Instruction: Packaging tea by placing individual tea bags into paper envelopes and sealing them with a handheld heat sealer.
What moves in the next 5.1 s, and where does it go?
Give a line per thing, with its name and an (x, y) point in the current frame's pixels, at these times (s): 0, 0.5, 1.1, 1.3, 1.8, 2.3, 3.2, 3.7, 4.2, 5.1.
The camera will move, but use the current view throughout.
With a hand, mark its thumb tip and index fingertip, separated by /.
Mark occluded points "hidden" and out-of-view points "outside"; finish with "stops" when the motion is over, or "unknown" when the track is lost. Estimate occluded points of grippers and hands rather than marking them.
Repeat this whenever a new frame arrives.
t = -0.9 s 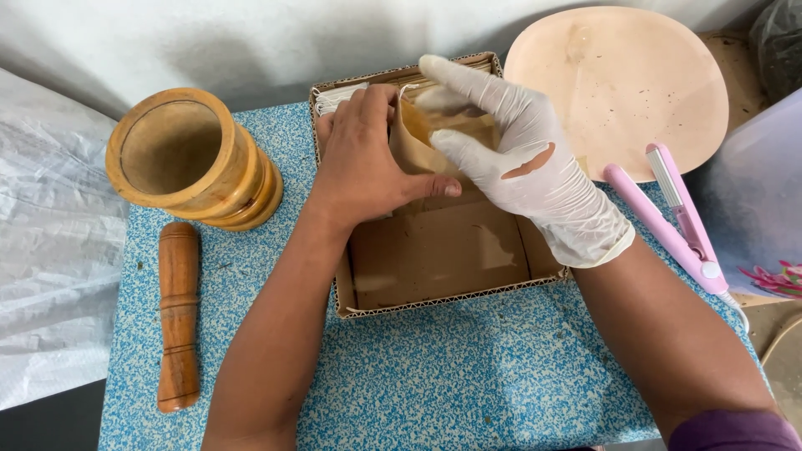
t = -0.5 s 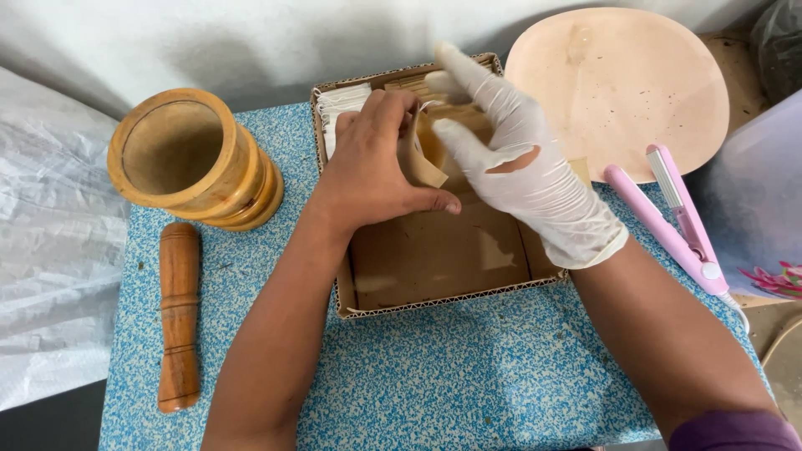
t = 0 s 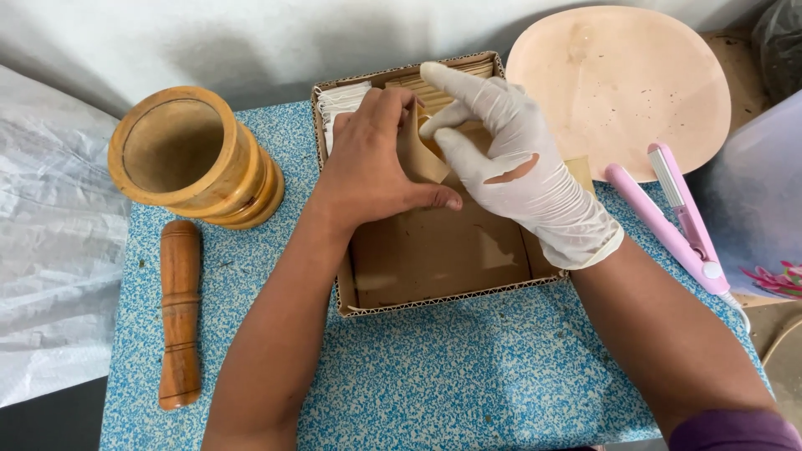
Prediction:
brown paper envelope: (434, 150) (430, 151) (432, 152) (442, 151) (453, 159) (444, 154) (445, 152) (458, 152) stops
left hand: (464, 207)/(415, 118) (463, 202)/(412, 110) (461, 182)/(398, 82) (441, 162)/(410, 102) (425, 173)/(415, 125) (425, 167)/(405, 129) (396, 164)/(402, 125) (423, 169)/(420, 112) (508, 197)/(484, 62) (677, 296)/(713, 200)
right hand: (449, 132)/(426, 71) (449, 141)/(431, 68) (457, 125)/(447, 81) (466, 114)/(451, 87) (474, 141)/(448, 99) (468, 136)/(447, 91) (478, 147)/(460, 89) (454, 165)/(451, 103) (497, 171)/(493, 91) (657, 241)/(697, 201)

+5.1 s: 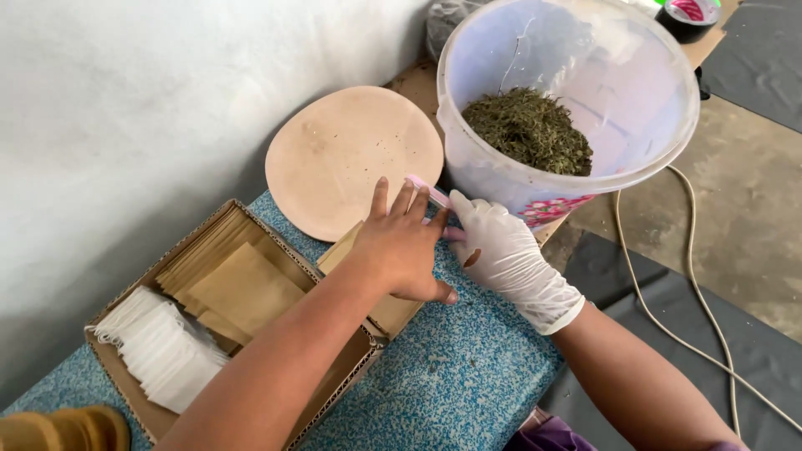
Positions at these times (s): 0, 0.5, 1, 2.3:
brown paper envelope: (247, 291) (247, 291) (247, 291) (243, 313)
pink handheld heat sealer: (461, 222) (420, 227) (237, 271) (229, 267)
left hand: (461, 296)/(444, 209) (379, 244)/(380, 192) (215, 329)/(167, 296) (196, 324)/(190, 324)
right hand: (451, 246)/(455, 201) (407, 245)/(402, 204) (262, 279)/(223, 248) (244, 281)/(221, 245)

